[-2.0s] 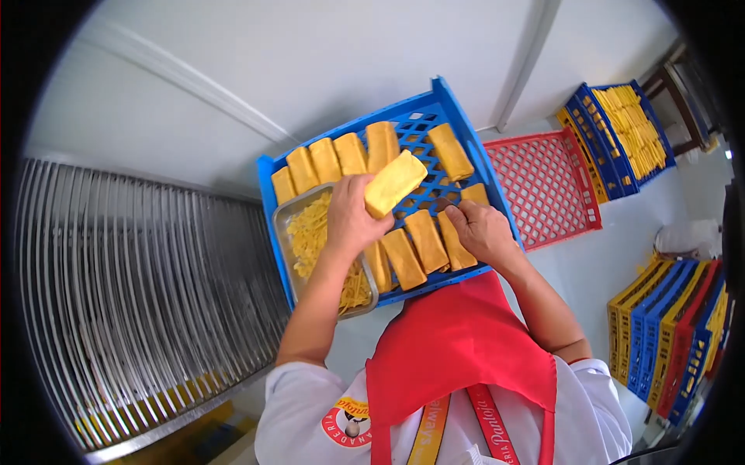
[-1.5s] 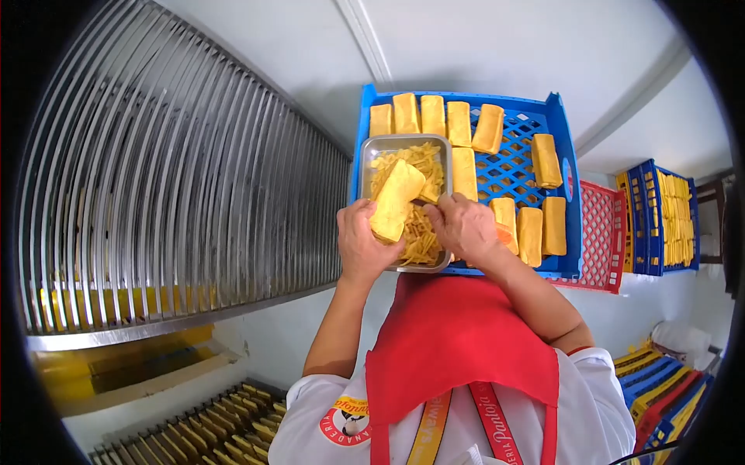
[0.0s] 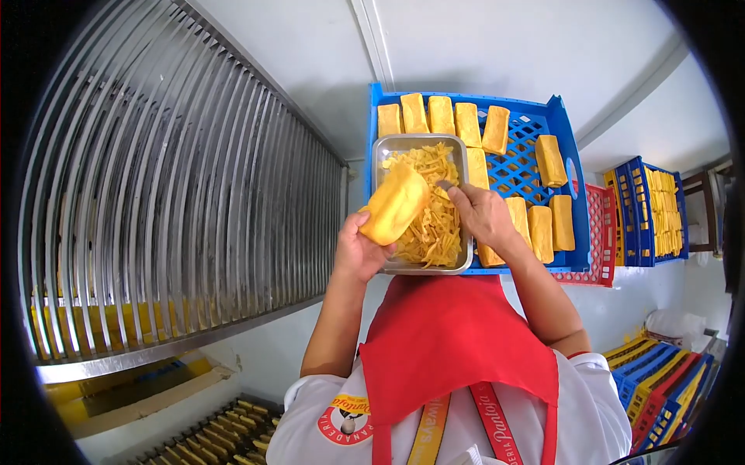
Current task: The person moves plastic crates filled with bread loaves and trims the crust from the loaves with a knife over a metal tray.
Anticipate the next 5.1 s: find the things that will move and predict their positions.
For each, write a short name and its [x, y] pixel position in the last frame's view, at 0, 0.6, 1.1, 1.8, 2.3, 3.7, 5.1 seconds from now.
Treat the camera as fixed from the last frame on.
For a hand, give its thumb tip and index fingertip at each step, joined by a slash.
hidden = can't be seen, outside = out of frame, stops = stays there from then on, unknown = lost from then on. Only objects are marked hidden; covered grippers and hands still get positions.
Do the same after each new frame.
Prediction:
orange-handled knife: [456, 193] [460, 228] [472, 232] [460, 217] [454, 224] [567, 240] [495, 209]
yellow bread loaf: [395, 205] [407, 221] [413, 210] [411, 213] [400, 204] [529, 124] [523, 135]
yellow bread loaf: [551, 160] [551, 160] [551, 160] [551, 160] [551, 160] [551, 160] [425, 209]
left hand: [368, 215]/[379, 205] [391, 200]/[416, 209] [403, 191]/[423, 201] [417, 217]/[404, 193] [406, 206]/[390, 183] [538, 144]/[529, 104] [419, 223]/[423, 186]
right hand: [452, 192]/[464, 208] [433, 226]/[449, 229] [430, 249]/[454, 238] [441, 205]/[453, 218] [426, 235]/[454, 233] [558, 241]/[565, 243] [462, 205]/[482, 210]

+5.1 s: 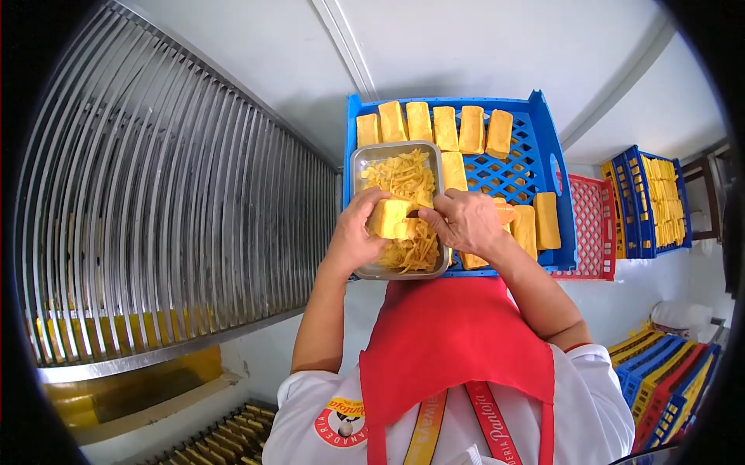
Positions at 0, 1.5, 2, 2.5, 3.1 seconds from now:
orange-handled knife: [460, 214] [477, 217] [460, 241] [547, 304] [567, 438]
yellow bread loaf: [393, 217] [421, 202] [401, 153] [519, 145] [517, 142]
left hand: [387, 231]/[387, 196] [410, 174]/[425, 181] [409, 140]/[390, 128] [530, 142]/[523, 112] [513, 152]/[530, 136]
right hand: [424, 213]/[448, 215] [443, 208]/[457, 212] [420, 252]/[441, 241] [534, 284]/[542, 293] [563, 434]/[565, 436]

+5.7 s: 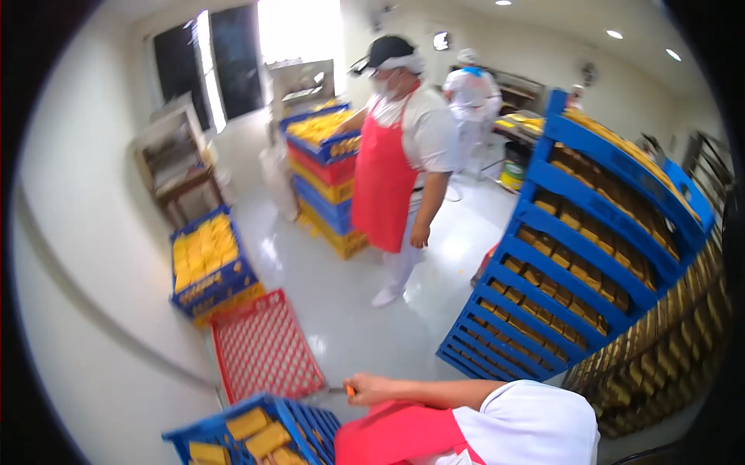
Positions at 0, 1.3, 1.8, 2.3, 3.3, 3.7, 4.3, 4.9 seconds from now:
orange-handled knife: [350, 391] [298, 400] [289, 410] outside outside outside outside outside
pair of yellow bread loaves: [283, 459] outside [269, 463] outside outside outside outside outside
left hand: outside/[272, 457] outside/[268, 457] outside/[244, 464] outside outside outside outside outside
right hand: [347, 402]/[349, 395] [299, 413]/[303, 407] [280, 416]/[294, 418] outside outside outside outside outside

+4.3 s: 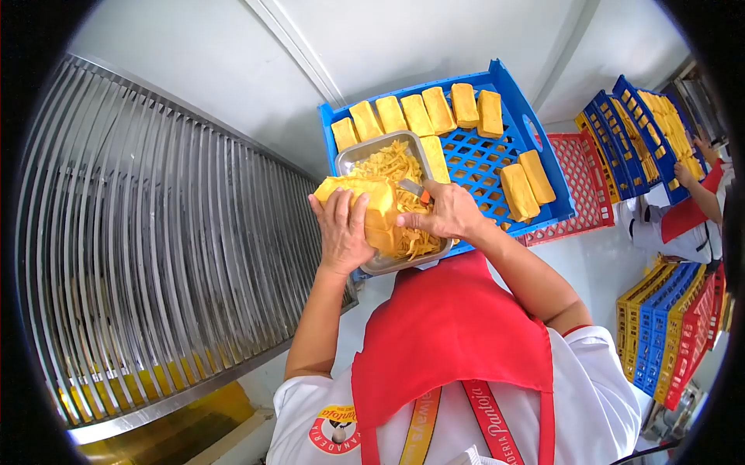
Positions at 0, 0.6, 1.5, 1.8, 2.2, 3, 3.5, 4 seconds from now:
orange-handled knife: [426, 196] [421, 218] [428, 192] [429, 195] [439, 204] [451, 190] [462, 221] [518, 214]
pair of yellow bread loaves: [365, 209] [371, 208] [370, 215] [370, 214] [346, 185] [372, 188] [371, 171] [488, 189]
left hand: [376, 231]/[366, 194] [376, 226]/[375, 188] [349, 182]/[382, 180] [352, 180]/[386, 179] [317, 167]/[352, 162] [345, 160]/[386, 157] [346, 152]/[377, 148] [497, 176]/[461, 155]
right hand: [398, 223]/[430, 204] [395, 218]/[421, 227] [385, 210]/[406, 201] [387, 214]/[409, 204] [397, 225]/[422, 213] [405, 214]/[434, 204] [427, 230]/[446, 219] [506, 215]/[509, 211]

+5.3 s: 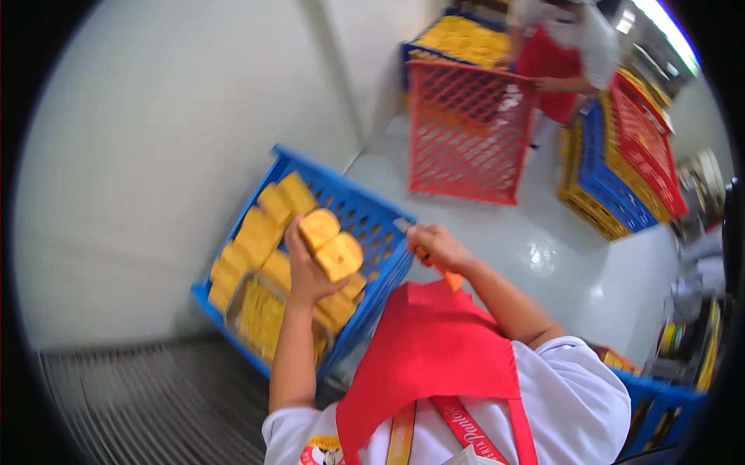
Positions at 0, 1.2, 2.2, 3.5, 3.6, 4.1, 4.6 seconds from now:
orange-handled knife: [426, 253] [288, 321] [276, 319] [283, 324] [282, 334] [276, 333] [277, 322]
pair of yellow bread loaves: [329, 244] [259, 341] [251, 337] [259, 353] [261, 352] [273, 348] [261, 344]
left hand: [351, 269]/[302, 219] [284, 356]/[230, 333] [272, 348]/[217, 333] [229, 358]/[237, 337] [226, 354]/[243, 333] [235, 341]/[260, 321] [223, 339]/[249, 320]
right hand: [408, 230]/[408, 249] [273, 331]/[294, 322] [260, 328]/[277, 321] [269, 330]/[290, 329] [269, 341]/[284, 334] [266, 350]/[275, 336] [268, 346]/[278, 330]

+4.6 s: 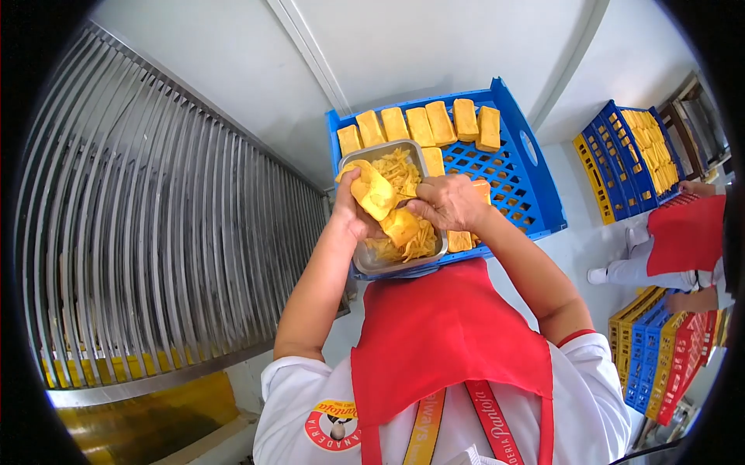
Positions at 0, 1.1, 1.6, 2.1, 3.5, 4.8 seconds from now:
orange-handled knife: [440, 196] [412, 195] [418, 206] [461, 194] [548, 172] [550, 147]
blue plastic crate of loaves: [443, 177] [443, 177] [443, 177] [443, 177] [441, 179] [466, 182]
pair of yellow bread loaves: [468, 217] [468, 217] [468, 217] [468, 217] [465, 214] [481, 206]
pair of yellow bread loaves: [381, 203] [355, 189] [354, 190] [383, 187] [514, 205] [518, 195]
left hand: [358, 167]/[393, 174] [313, 190]/[352, 169] [310, 194]/[342, 168] [361, 176]/[379, 165] [355, 201]/[344, 196] [363, 206]/[360, 196]
right hand: [410, 208]/[428, 204] [402, 189]/[413, 203] [396, 197]/[421, 218] [439, 197]/[451, 193] [545, 179]/[553, 177] [547, 157]/[548, 151]

